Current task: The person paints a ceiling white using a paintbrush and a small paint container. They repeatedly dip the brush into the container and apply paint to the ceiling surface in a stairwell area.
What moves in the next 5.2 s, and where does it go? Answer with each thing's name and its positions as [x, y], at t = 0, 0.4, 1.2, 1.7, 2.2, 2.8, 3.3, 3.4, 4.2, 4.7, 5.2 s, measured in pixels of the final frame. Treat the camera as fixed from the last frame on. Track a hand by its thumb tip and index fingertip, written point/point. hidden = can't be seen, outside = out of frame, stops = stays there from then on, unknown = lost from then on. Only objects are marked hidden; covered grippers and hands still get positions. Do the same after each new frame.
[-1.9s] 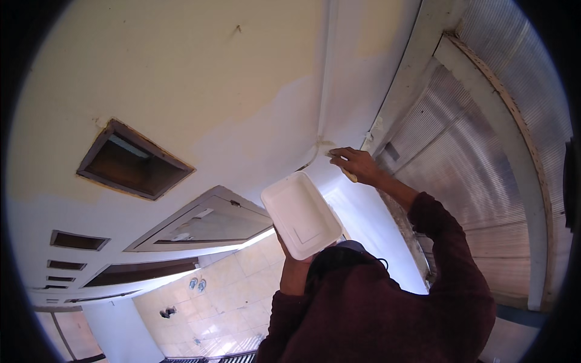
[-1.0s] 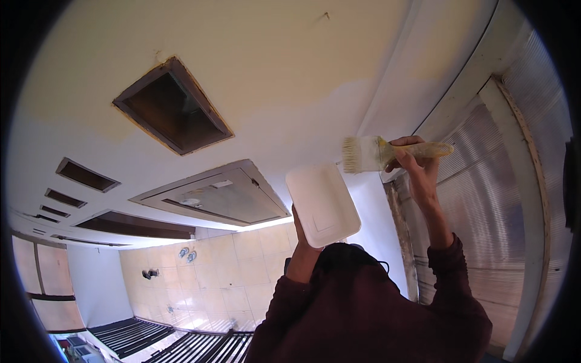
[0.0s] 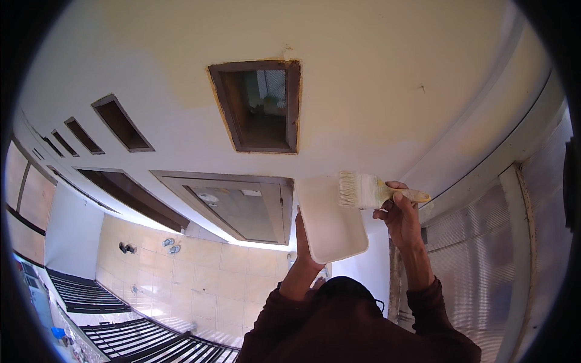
white rectangular paint container: [332, 221] [312, 227] [306, 233] [306, 234] [307, 233] [303, 239] [299, 244] [296, 244] [302, 234] [312, 231] [312, 229]
paintbrush with yellow handle: [379, 192] [369, 114] [361, 100] [358, 96] [334, 116] [323, 148] [316, 180] [316, 190] [355, 188] [333, 209] [345, 217]
left hand: [306, 207]/[327, 197] [288, 218]/[306, 205] [280, 227]/[299, 211] [280, 227]/[299, 212] [279, 229]/[302, 212] [274, 236]/[297, 218] [268, 244]/[290, 227] [268, 244]/[287, 228] [275, 229]/[296, 213] [284, 220]/[310, 206] [283, 221]/[311, 206]
right hand: [397, 192]/[388, 183] [370, 125]/[375, 107] [365, 108]/[366, 91] [360, 106]/[364, 90] [332, 123]/[332, 108] [321, 152]/[320, 142] [313, 187]/[315, 177] [313, 197]/[315, 186] [367, 184]/[361, 179] [330, 218]/[331, 210] [345, 220]/[345, 214]

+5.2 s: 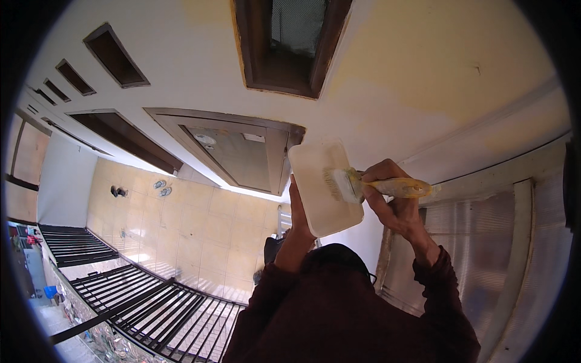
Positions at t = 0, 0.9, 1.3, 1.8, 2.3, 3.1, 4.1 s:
white rectangular paint container: [323, 190] [313, 188] [311, 194] [311, 195] [310, 196] [296, 199] [293, 203]
paintbrush with yellow handle: [369, 185] [421, 82] [360, 129] [413, 58] [451, 33] [341, 143] [334, 153]
left hand: [291, 176]/[326, 163] [282, 180]/[309, 164] [288, 186]/[302, 172] [287, 185]/[305, 170] [286, 189]/[303, 171] [267, 194]/[290, 176] [263, 200]/[285, 183]
right hand: [367, 188]/[370, 181] [417, 89]/[424, 76] [362, 135]/[360, 123] [409, 63]/[410, 45] [442, 38]/[438, 14] [343, 158]/[336, 144] [334, 167]/[328, 156]

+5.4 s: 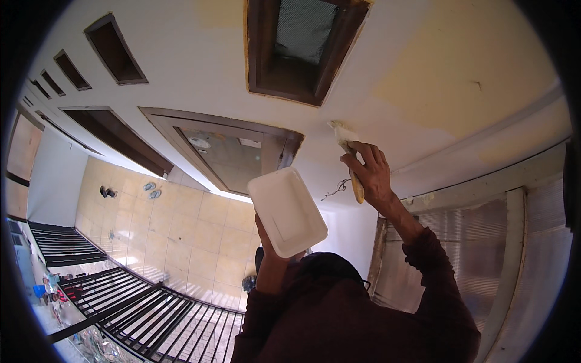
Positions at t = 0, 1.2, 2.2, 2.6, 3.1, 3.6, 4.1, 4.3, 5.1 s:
white rectangular paint container: [288, 211] [295, 208] [288, 199] [286, 201] [291, 202] [292, 200] [290, 204] [292, 205] [296, 207]
paintbrush with yellow handle: [350, 156] [425, 91] [446, 1] [366, 135] [389, 123] [457, 49] [341, 163] [333, 176] [355, 165]
left hand: [256, 211]/[277, 193] [314, 228]/[284, 195] [265, 196]/[277, 184] [261, 198]/[276, 185] [263, 197]/[281, 186] [264, 198]/[279, 187] [264, 201]/[281, 188] [264, 201]/[284, 187] [268, 203]/[289, 189]
right hand: [351, 170]/[346, 159] [418, 105]/[419, 88] [442, 16]/outside [364, 155]/[362, 144] [388, 134]/[386, 118] [445, 70]/[452, 42] [340, 181]/[338, 168] [332, 191]/[330, 181] [349, 182]/[349, 172]

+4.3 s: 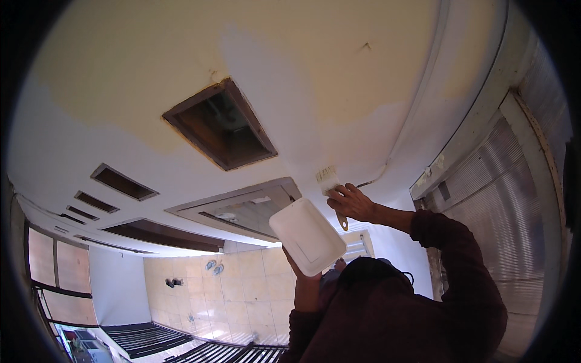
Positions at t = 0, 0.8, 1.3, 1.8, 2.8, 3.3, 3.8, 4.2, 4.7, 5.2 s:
white rectangular paint container: [307, 236] [311, 236] [311, 233] [312, 232] [313, 232] [304, 237] [309, 236] [300, 243] [305, 241] [324, 218]
paintbrush with yellow handle: [333, 195] [342, 178] [341, 150] [326, 76] [297, 67] [323, 189] [263, 79] [307, 189] [315, 138] [338, 196]
left hand: [282, 243]/[294, 225] [286, 243]/[300, 224] [287, 238]/[298, 220] [289, 237]/[299, 219] [293, 239]/[299, 222] [279, 244]/[292, 226] [283, 242]/[296, 222] [276, 249]/[291, 228] [280, 249]/[293, 229] [300, 217]/[316, 202]
right hand: [339, 208]/[332, 201] [345, 194]/[339, 187] [346, 158]/[335, 151] [333, 100]/[317, 91] [306, 86]/[278, 74] [328, 199]/[319, 192] [274, 92]/[243, 84] [314, 201]/[305, 195] [321, 146]/[305, 135] [334, 205]/[334, 193]

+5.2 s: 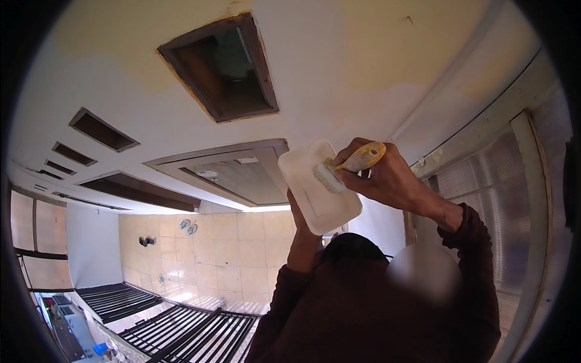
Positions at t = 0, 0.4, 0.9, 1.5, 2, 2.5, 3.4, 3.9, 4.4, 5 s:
white rectangular paint container: [318, 188] [326, 183] [329, 167] [324, 181] [324, 183] [321, 189] [317, 192] [317, 193] [316, 195] [308, 200]
paintbrush with yellow handle: [346, 166] [357, 162] [406, 93] outside [374, 109] [355, 143] [408, 63] [351, 144] [368, 87] [346, 145]
left hand: [293, 184]/[312, 169] [299, 180]/[320, 165] [299, 161]/[318, 146] [295, 178]/[315, 160] [303, 176]/[317, 163] [296, 185]/[312, 172] [288, 191]/[306, 174] [290, 190]/[308, 176] [287, 193]/[306, 178] [278, 200]/[298, 181]
right hand: [341, 175]/[341, 162] [351, 167]/[354, 159] [412, 93]/[407, 84] outside [377, 125]/[369, 106] [360, 160]/[351, 144] [411, 79]/[397, 54] [357, 160]/[347, 146] [372, 95]/[359, 80] [349, 162]/[344, 154]

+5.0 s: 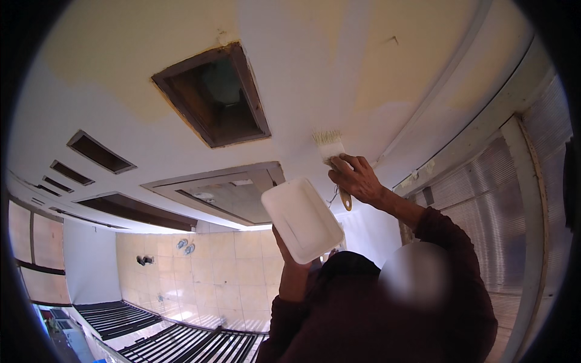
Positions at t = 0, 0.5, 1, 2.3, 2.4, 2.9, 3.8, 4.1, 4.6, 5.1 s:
white rectangular paint container: [302, 221] [302, 221] [306, 219] [306, 217] [308, 216] [306, 217] [310, 219] [306, 221] [305, 223] [330, 203]
paintbrush with yellow handle: [337, 165] [343, 167] [341, 174] [346, 105] [330, 13] [328, 59] [371, 2] [336, 160] [367, 97] [356, 184]
left hand: [272, 222]/[291, 203] [273, 223]/[291, 205] [278, 220]/[296, 202] [279, 217]/[294, 198] [281, 217]/[297, 199] [279, 217]/[295, 199] [286, 223]/[297, 201] [279, 224]/[295, 206] [281, 223]/[296, 205] [304, 197]/[322, 183]
right hand: [341, 181]/[335, 174] [348, 176]/[341, 168] [346, 191]/[338, 183] [347, 115]/[335, 100] [333, 28]/[320, 11] [338, 75]/[316, 62] [364, 23]/[352, 3] [342, 178]/[331, 169] [372, 110]/[363, 95] [355, 191]/[355, 178]

